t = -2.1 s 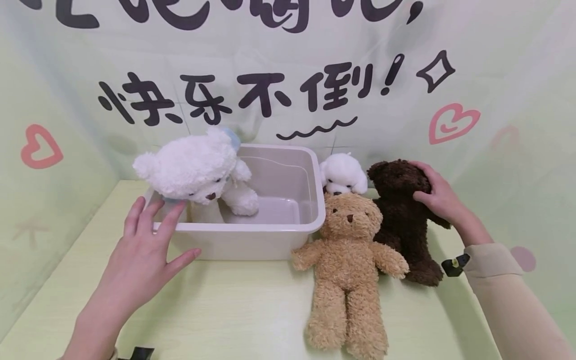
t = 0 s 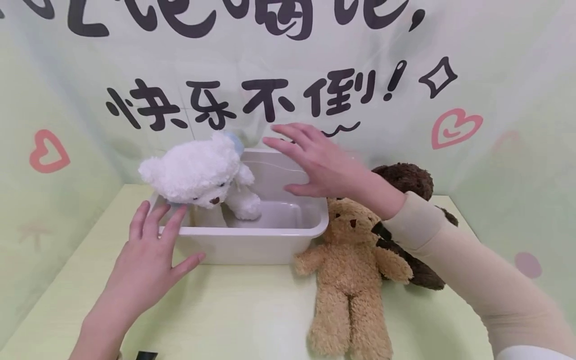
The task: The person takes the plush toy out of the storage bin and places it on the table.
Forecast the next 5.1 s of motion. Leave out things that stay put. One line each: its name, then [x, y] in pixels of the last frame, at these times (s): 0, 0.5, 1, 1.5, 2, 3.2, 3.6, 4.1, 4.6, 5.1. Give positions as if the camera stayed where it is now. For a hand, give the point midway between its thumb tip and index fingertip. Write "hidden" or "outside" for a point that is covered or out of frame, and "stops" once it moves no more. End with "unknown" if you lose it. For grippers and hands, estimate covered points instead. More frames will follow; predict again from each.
white teddy bear in blue hoodie: [207, 184] [207, 184] [207, 184] [203, 190] [205, 191] [214, 189] [221, 185] [233, 173] [244, 162] [255, 148]
right hand: [267, 165] [214, 183] [194, 186] [182, 191] [179, 194] [185, 182] [190, 181] [205, 165] [218, 151] [236, 135]

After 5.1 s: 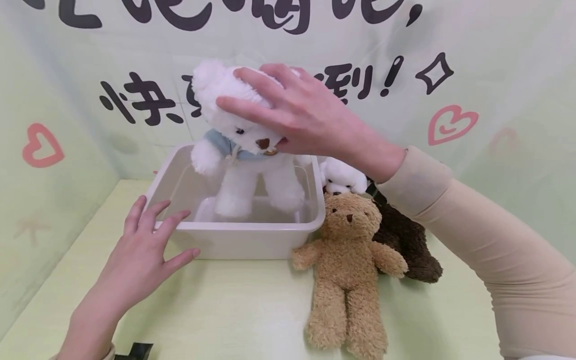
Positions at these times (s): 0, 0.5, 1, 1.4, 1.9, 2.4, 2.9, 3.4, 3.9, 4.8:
white teddy bear in blue hoodie: [252, 144] [262, 131] [279, 112] [293, 103] [325, 104] [358, 114] [381, 118] [407, 134] [430, 156] [444, 216]
right hand: [233, 131] [246, 108] [276, 92] [297, 72] [333, 77] [373, 90] [399, 102] [425, 112] [443, 129] [447, 177]

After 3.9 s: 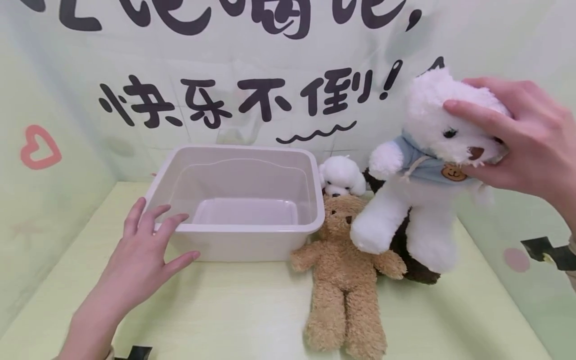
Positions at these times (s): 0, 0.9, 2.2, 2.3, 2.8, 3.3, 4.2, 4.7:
white teddy bear in blue hoodie: [430, 165] [444, 226] [433, 302] [431, 304] [429, 302] [432, 305] [428, 307] [427, 312]
right hand: [444, 138] [447, 186] [429, 255] [428, 257] [419, 255] [423, 257] [422, 260] [421, 264]

